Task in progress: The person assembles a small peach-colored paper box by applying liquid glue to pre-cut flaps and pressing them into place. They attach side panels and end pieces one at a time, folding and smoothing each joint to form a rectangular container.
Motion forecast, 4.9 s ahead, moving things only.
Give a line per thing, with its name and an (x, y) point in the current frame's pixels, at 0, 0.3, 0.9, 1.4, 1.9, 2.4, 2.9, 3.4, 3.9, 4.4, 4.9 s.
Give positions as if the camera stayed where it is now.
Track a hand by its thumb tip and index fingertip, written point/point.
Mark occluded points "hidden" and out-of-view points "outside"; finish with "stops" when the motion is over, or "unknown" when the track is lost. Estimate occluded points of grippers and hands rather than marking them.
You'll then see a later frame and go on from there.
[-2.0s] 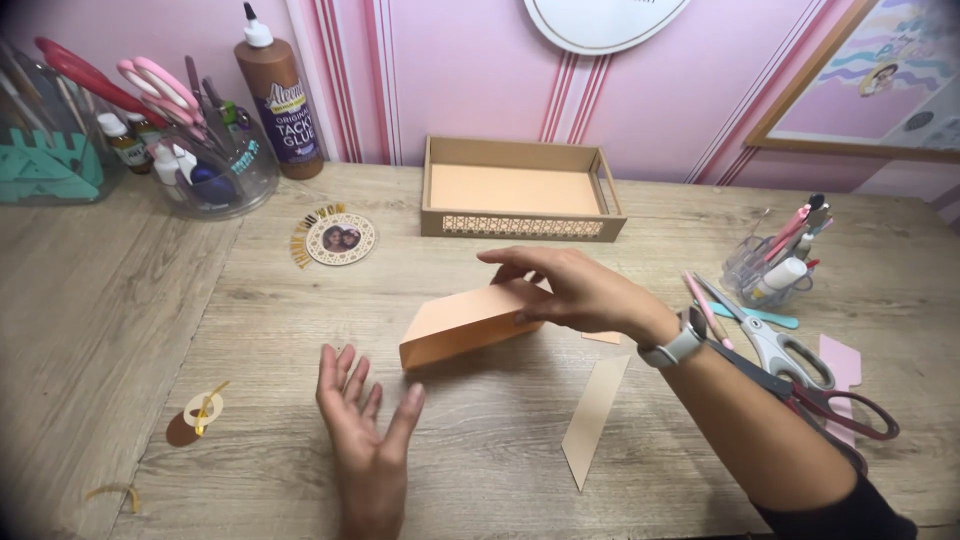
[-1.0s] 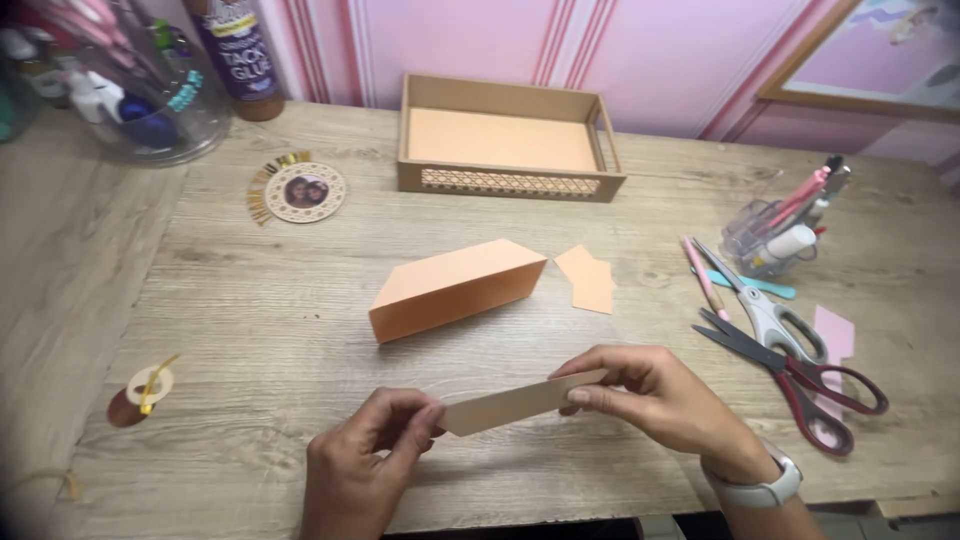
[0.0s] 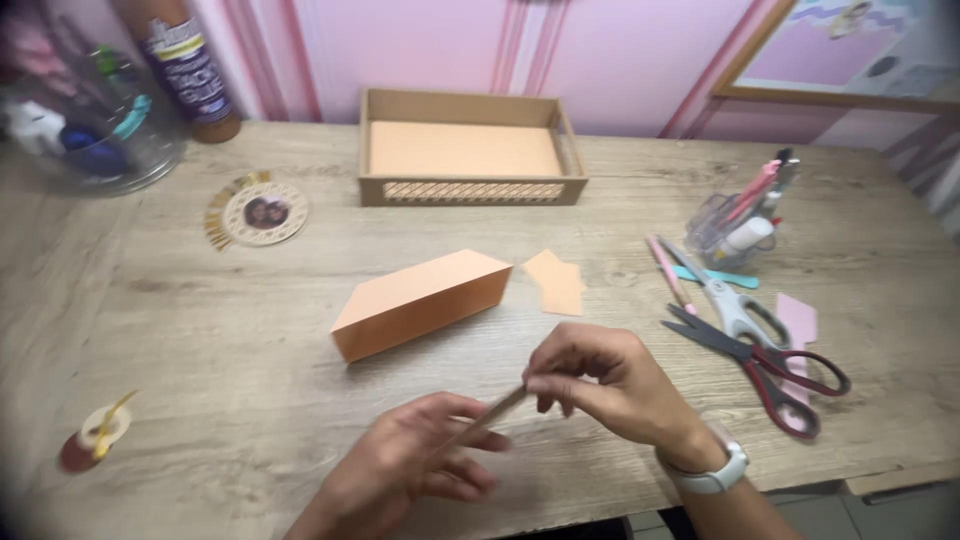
long trapezoid paper panel: (492, 414) (431, 370) (383, 397) (389, 399) (389, 397) (390, 397) (396, 402) (409, 403) (418, 404) (414, 407) (387, 394)
small white glue bottle with yellow tip: (744, 237) (744, 237) (755, 234) (641, 309) (546, 410) (537, 404) (514, 373) (471, 362) (420, 349) (389, 367) (399, 386)
left hand: (455, 416)/(489, 416) (445, 407)/(447, 361) (402, 426)/(404, 370) (412, 428)/(408, 372) (412, 428)/(408, 368) (414, 427)/(407, 368) (416, 431)/(408, 375) (430, 432)/(419, 374) (440, 434)/(430, 379) (445, 431)/(438, 386) (446, 428)/(428, 387)
right hand: (527, 386)/(534, 382) (519, 420)/(518, 406) (730, 224)/(784, 223) (641, 319)/(639, 292) (530, 416)/(538, 405) (521, 411)/(528, 392) (499, 376)/(507, 365) (452, 369)/(463, 351) (396, 360)/(410, 339) (355, 385)/(376, 356) (366, 400)/(387, 381)

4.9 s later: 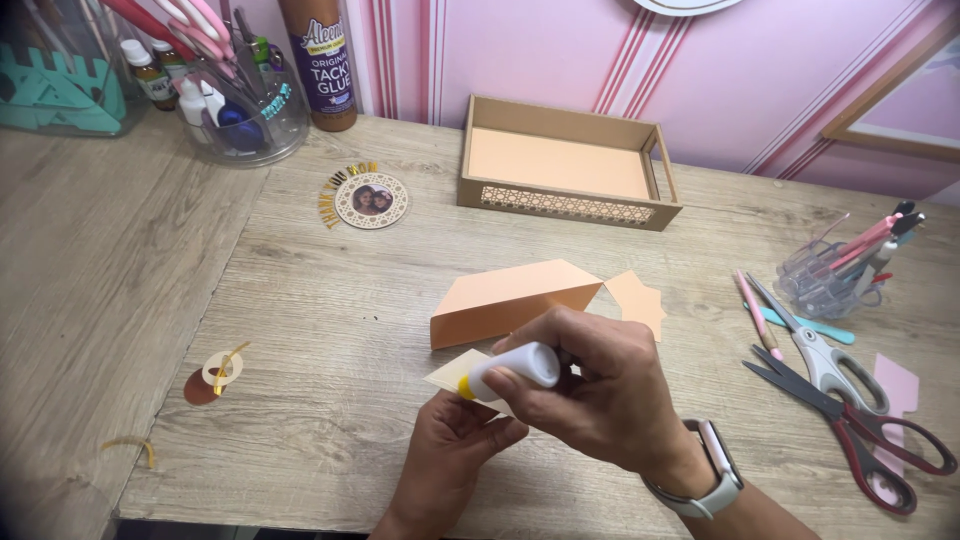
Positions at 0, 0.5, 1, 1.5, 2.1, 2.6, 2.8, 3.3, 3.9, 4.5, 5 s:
long trapezoid paper panel: (477, 381) (490, 391) (483, 381) (484, 385) (491, 385) (526, 389) (535, 382) (503, 353) (501, 333) (495, 330) (492, 329)
small white glue bottle with yellow tip: (511, 372) (567, 390) (617, 406) (618, 372) (870, 277) (842, 282) stops
left hand: (527, 424)/(513, 382) (521, 425)/(511, 370) (504, 413)/(495, 360) (500, 418)/(491, 361) (505, 426)/(489, 360) (511, 413)/(516, 354) (520, 407)/(528, 352) (423, 342)/(398, 282) (429, 340)/(464, 264) (419, 350)/(464, 269) (434, 332)/(461, 268)
right hand: (487, 378)/(505, 365) (548, 392)/(558, 382) (600, 405)/(605, 400) (606, 372)/(613, 361) (845, 266)/(869, 289) (833, 277)/(882, 279) (573, 410)/(563, 383) (551, 356)/(524, 331) (555, 357)/(532, 340) (553, 357)/(542, 345) (554, 348)/(538, 349)

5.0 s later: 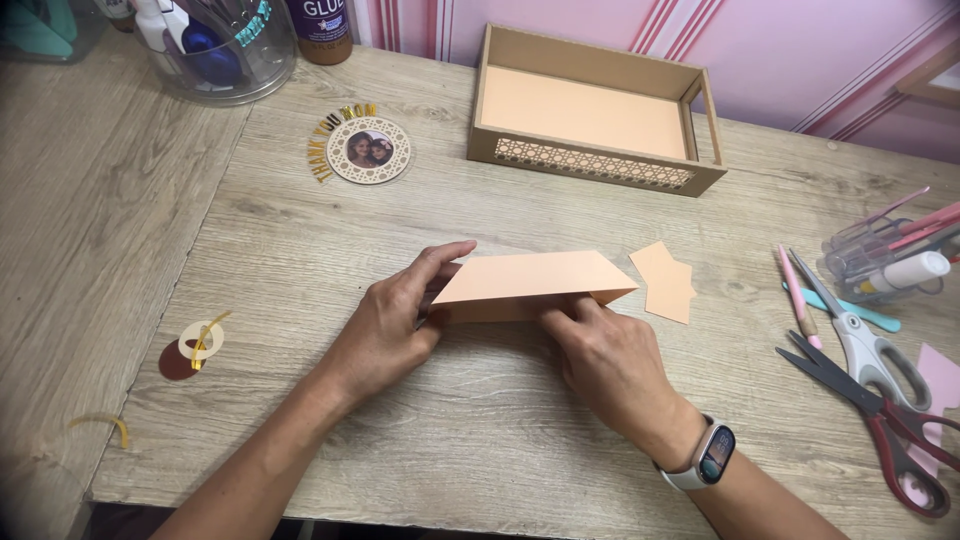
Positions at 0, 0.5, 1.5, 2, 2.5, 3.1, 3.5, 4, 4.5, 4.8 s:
long trapezoid paper panel: (504, 312) (499, 313) (519, 312) (517, 313) (517, 310) (525, 311) (523, 313) stops
left hand: (438, 316)/(472, 243) (442, 322)/(477, 246) (418, 339)/(469, 252) (424, 336)/(470, 251) (437, 339)/(463, 244) (441, 371)/(449, 335) (454, 369)/(447, 339) (454, 371)/(448, 337) (510, 361)/(496, 334) (472, 363)/(487, 356)
right hand: (570, 333)/(553, 332) (554, 334)/(545, 335) (607, 344)/(589, 301) (610, 344)/(589, 303) (609, 342)/(589, 303) (634, 342)/(619, 323) (621, 341)/(599, 303) (621, 344)/(590, 311) (542, 361)/(536, 346) (559, 358)/(564, 372)

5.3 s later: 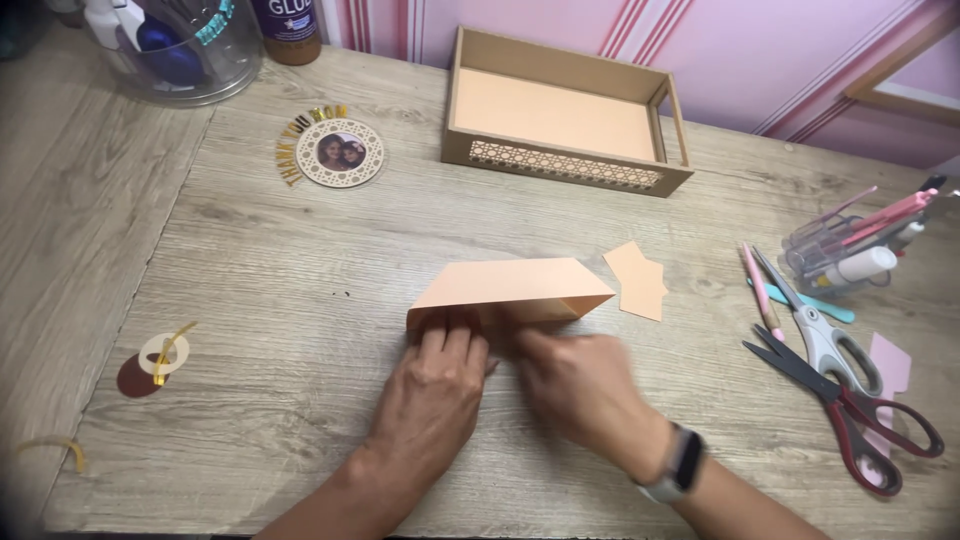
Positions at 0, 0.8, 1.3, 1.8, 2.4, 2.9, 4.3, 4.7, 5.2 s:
left hand: (489, 360)/(473, 359) (512, 370)/(471, 363) (489, 366)/(476, 334) (441, 358)/(463, 321) (476, 362)/(484, 347) (454, 362)/(465, 358) (444, 374)/(442, 320) (447, 377)/(442, 330) (439, 375)/(453, 334)
right hand: (520, 354)/(535, 367) (594, 362)/(568, 308) (521, 351)/(534, 367) (530, 364)/(492, 342) (546, 344)/(565, 357) (549, 341)/(563, 353) (574, 337)/(579, 357) (528, 360)/(485, 312) (560, 335)/(543, 330)

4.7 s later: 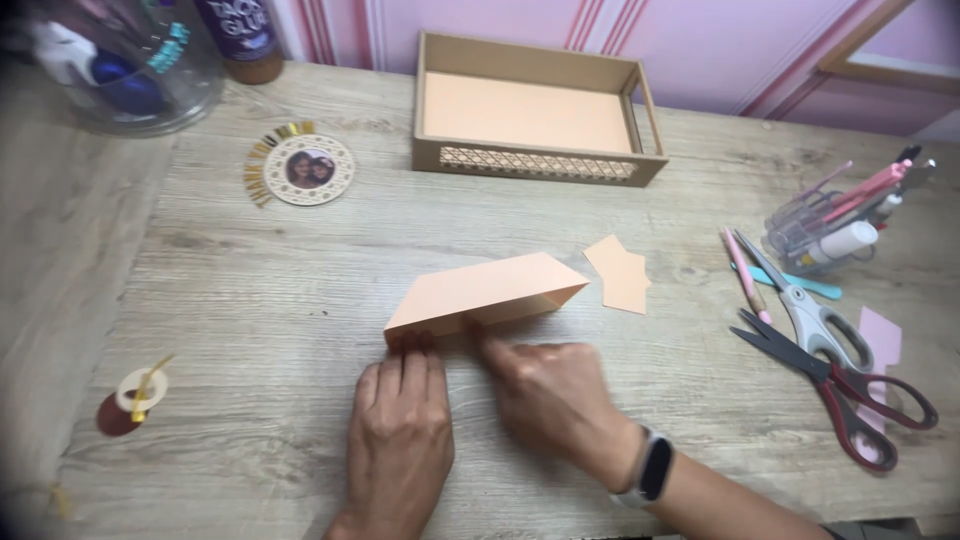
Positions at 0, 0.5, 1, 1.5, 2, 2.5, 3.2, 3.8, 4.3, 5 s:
peach paper box: (483, 297) (485, 298) (484, 296) (485, 296) (485, 297) (502, 279) (508, 298) stops
small white glue bottle with yellow tip: (840, 243) (840, 243) (840, 243) (840, 243) (840, 243) (840, 243) (840, 243) (857, 241) (886, 236) (764, 241)
small peach paper end piece: (624, 282) (624, 282) (624, 282) (624, 282) (624, 282) (624, 282) (624, 282) (624, 282) (629, 275) (658, 278)
left hand: (433, 390)/(426, 343) (426, 389)/(437, 346) (426, 381)/(434, 348) (428, 398)/(433, 343) (387, 347)/(366, 258) (487, 199)/(491, 143) (525, 175)/(495, 110) (607, 279)/(611, 258) (621, 303)/(623, 241) (635, 277)/(635, 198)
right hand: (515, 366)/(468, 320) (546, 338)/(529, 333) (567, 334)/(541, 318) (587, 352)/(555, 303) (581, 304)/(602, 239) (547, 344)/(550, 301) (542, 356)/(569, 305) (825, 229)/(873, 250) (876, 228)/(913, 224) (682, 285)/(779, 217)

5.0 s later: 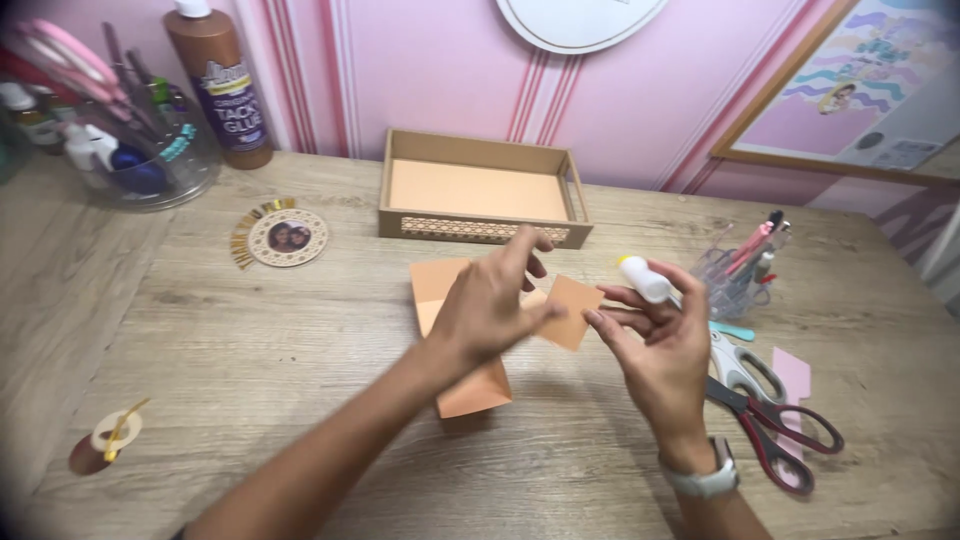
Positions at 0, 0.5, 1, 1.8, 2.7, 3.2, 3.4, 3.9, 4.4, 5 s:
small white glue bottle with yellow tip: (645, 279) (634, 332) (536, 399) (505, 419) (486, 382) (503, 338) (512, 338) (528, 369) (524, 367) (492, 385)
small peach paper end piece: (570, 312) (458, 325) (434, 372) (430, 363) (443, 369) (452, 376) (452, 376) (444, 369) stops
left hand: (555, 314)/(549, 250) (471, 373)/(465, 294) (426, 413)/(451, 333) (428, 407)/(443, 324) (444, 417)/(455, 333) (453, 425)/(467, 343) (452, 422)/(465, 342) (441, 413)/(456, 331) stops
right hand: (588, 316)/(653, 260) (617, 342)/(655, 327) (534, 406)/(549, 385) (498, 430)/(511, 408) (480, 390)/(497, 369) (500, 344)/(514, 328) (507, 342)/(520, 328) (521, 367)/(529, 361) (516, 365)/(524, 356) (485, 391)/(501, 375)

